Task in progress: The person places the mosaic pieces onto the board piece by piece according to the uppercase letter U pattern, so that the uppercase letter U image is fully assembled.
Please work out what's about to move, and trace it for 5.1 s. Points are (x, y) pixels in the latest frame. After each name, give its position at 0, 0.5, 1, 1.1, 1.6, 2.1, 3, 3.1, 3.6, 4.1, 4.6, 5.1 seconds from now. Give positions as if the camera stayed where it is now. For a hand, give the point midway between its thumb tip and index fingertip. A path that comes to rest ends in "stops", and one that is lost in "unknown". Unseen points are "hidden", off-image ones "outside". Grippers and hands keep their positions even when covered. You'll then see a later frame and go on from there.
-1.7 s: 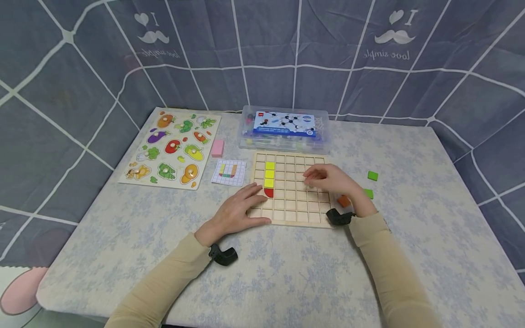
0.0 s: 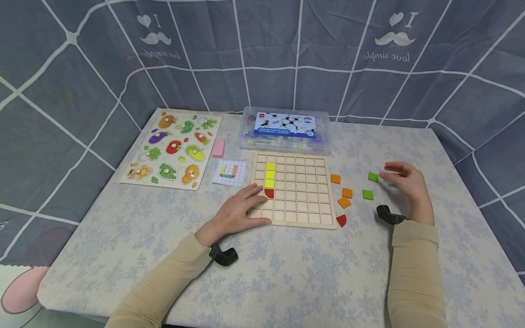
green square tile: (373, 177) (373, 177) (373, 177) (373, 177) (373, 177) (373, 177) (372, 176) (370, 176) (342, 172) (304, 181) (284, 189) (280, 193)
right hand: (381, 168) (379, 172) (378, 175) (378, 175) (377, 176) (376, 176) (373, 176) (371, 176) (343, 172) (305, 180) (284, 189) (279, 193)

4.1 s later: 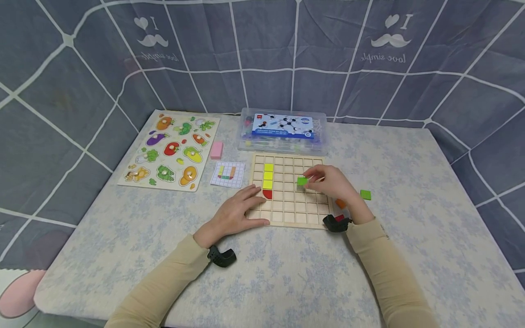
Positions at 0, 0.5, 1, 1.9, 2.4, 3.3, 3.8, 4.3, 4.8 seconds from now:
green square tile: (302, 181) (282, 189) (278, 194) stops
right hand: (302, 181) (282, 190) (277, 194) (283, 193) (307, 178) (352, 174) (362, 178) (365, 182) (366, 187)

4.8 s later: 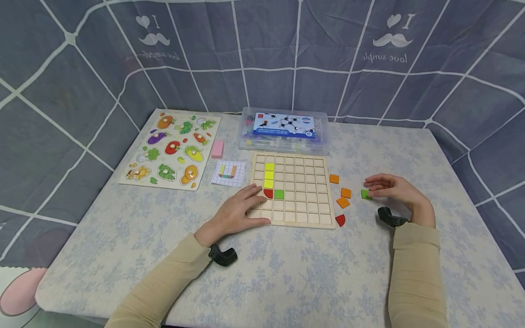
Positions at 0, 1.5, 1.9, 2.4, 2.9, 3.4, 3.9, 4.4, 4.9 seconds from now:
green square tile: (366, 194) (364, 192) (363, 190) (359, 184) (344, 175) (318, 178) (296, 190) (291, 194) (290, 194)
right hand: (367, 187) (362, 190) (361, 189) (357, 183) (342, 174) (314, 177) (292, 191) (287, 195) (287, 195)

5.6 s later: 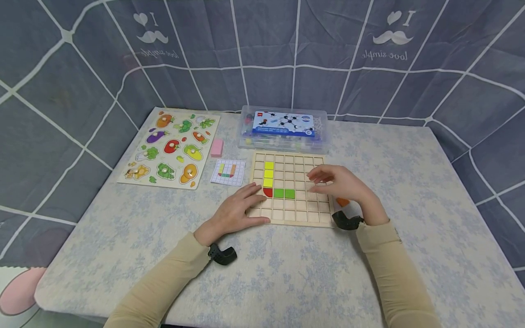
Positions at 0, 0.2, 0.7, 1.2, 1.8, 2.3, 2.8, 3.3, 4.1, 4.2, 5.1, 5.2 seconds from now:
red quarter-circle tile: (340, 219) (340, 219) (340, 219) (340, 219) (340, 219) (340, 218) (340, 218) (343, 217) (345, 218) (344, 213) (308, 193) (305, 193)
right hand: (307, 184) (318, 181) (334, 179) (336, 197) (337, 211) (336, 216) (337, 219) (338, 218) (343, 220) (342, 215) (307, 191) (304, 190)

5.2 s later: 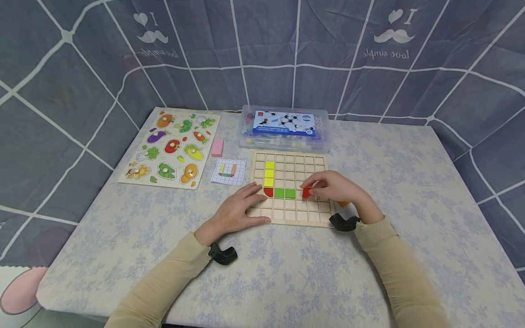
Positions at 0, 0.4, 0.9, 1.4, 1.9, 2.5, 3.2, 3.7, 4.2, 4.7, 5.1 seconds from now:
right hand: (304, 190) (300, 191) (298, 194) (298, 194) (299, 194) (314, 181) (331, 169) (334, 172) stops

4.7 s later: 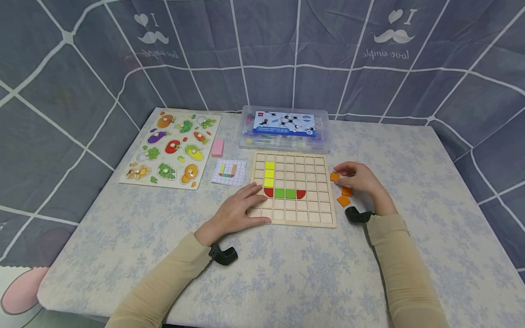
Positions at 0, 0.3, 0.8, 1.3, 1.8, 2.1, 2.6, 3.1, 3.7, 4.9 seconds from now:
orange square tile: (335, 177) (335, 177) (335, 176) (335, 176) (334, 175) (335, 175) (333, 174) (319, 175) (304, 182) (301, 185)
right hand: (333, 176) (333, 176) (333, 176) (333, 176) (333, 175) (333, 175) (332, 172) (317, 174) (301, 182) (300, 184)

